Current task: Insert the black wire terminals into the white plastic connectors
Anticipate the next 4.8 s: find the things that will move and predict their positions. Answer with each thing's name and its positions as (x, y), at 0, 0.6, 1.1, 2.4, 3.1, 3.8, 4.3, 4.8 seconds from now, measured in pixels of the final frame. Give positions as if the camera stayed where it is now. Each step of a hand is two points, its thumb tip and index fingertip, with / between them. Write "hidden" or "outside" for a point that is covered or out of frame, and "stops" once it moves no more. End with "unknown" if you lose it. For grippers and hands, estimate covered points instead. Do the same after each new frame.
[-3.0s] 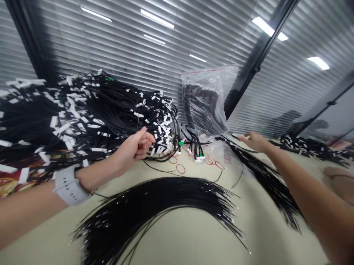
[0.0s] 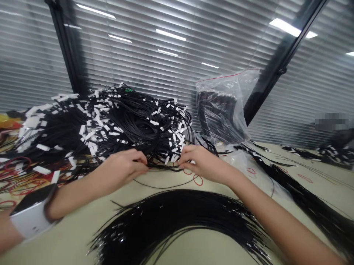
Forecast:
black wire harness with white connectors: hidden hidden hidden (148, 108) outside (160, 65) (169, 152) (165, 177)
loose thin black wire: (163, 187) (167, 189) (170, 179) hidden hidden hidden hidden hidden
left hand: (146, 168)/(148, 174) (147, 181)/(143, 190) (147, 178)/(144, 186) (112, 246)/(122, 235) (122, 121)/(81, 76) (161, 159)/(153, 135) (123, 161)/(106, 171) (121, 185)/(121, 184)
right hand: (181, 163)/(178, 171) (189, 187)/(187, 188) (180, 174)/(180, 176) (152, 105)/(156, 102) outside (221, 62)/(203, 79) (223, 133)/(223, 138) (209, 173)/(202, 175)

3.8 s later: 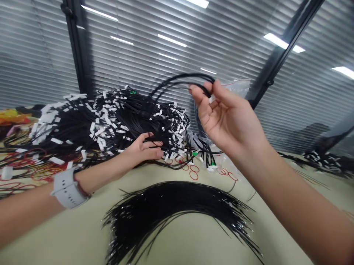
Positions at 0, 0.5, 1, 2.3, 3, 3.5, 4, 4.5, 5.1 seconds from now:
black wire harness with white connectors: (169, 80) (171, 147) (165, 172) (165, 175) (164, 172) (164, 173) (165, 174) stops
left hand: (164, 152)/(157, 134) (132, 154)/(119, 161) (128, 175)/(127, 175) (129, 191)/(131, 190) (135, 197)/(135, 193) (133, 201)/(135, 193) (133, 202)/(136, 195) stops
right hand: (212, 81)/(199, 92) (215, 133)/(215, 138) (204, 169)/(198, 172) (152, 199)/(147, 207) (147, 190)/(143, 196) (146, 192)/(144, 199) (147, 193)/(145, 202) (146, 195)/(146, 204) (146, 199)/(146, 206)

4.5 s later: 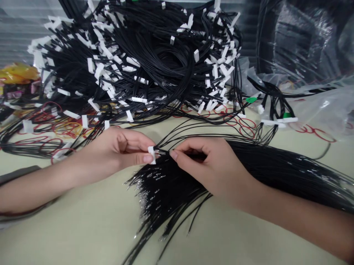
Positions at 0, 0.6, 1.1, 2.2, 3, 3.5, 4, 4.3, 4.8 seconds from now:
left hand: (157, 164)/(160, 156) (154, 164)/(160, 156) (154, 167)/(160, 158) (158, 166)/(160, 162) (155, 163)/(161, 160) (156, 165)/(161, 162) (156, 166)/(161, 160) (157, 167)/(161, 163) (158, 164)/(164, 169)
right hand: (173, 154)/(174, 166) (173, 160)/(174, 169) (173, 161)/(176, 172) (175, 160)/(174, 170) (174, 162)/(174, 173) (173, 161)/(172, 170) (171, 161)/(171, 172) stops

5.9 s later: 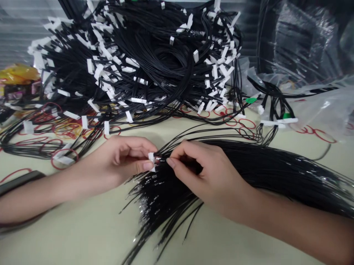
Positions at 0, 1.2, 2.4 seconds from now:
left hand: (157, 164)/(160, 164) (157, 168)/(162, 171) (159, 164)/(160, 170)

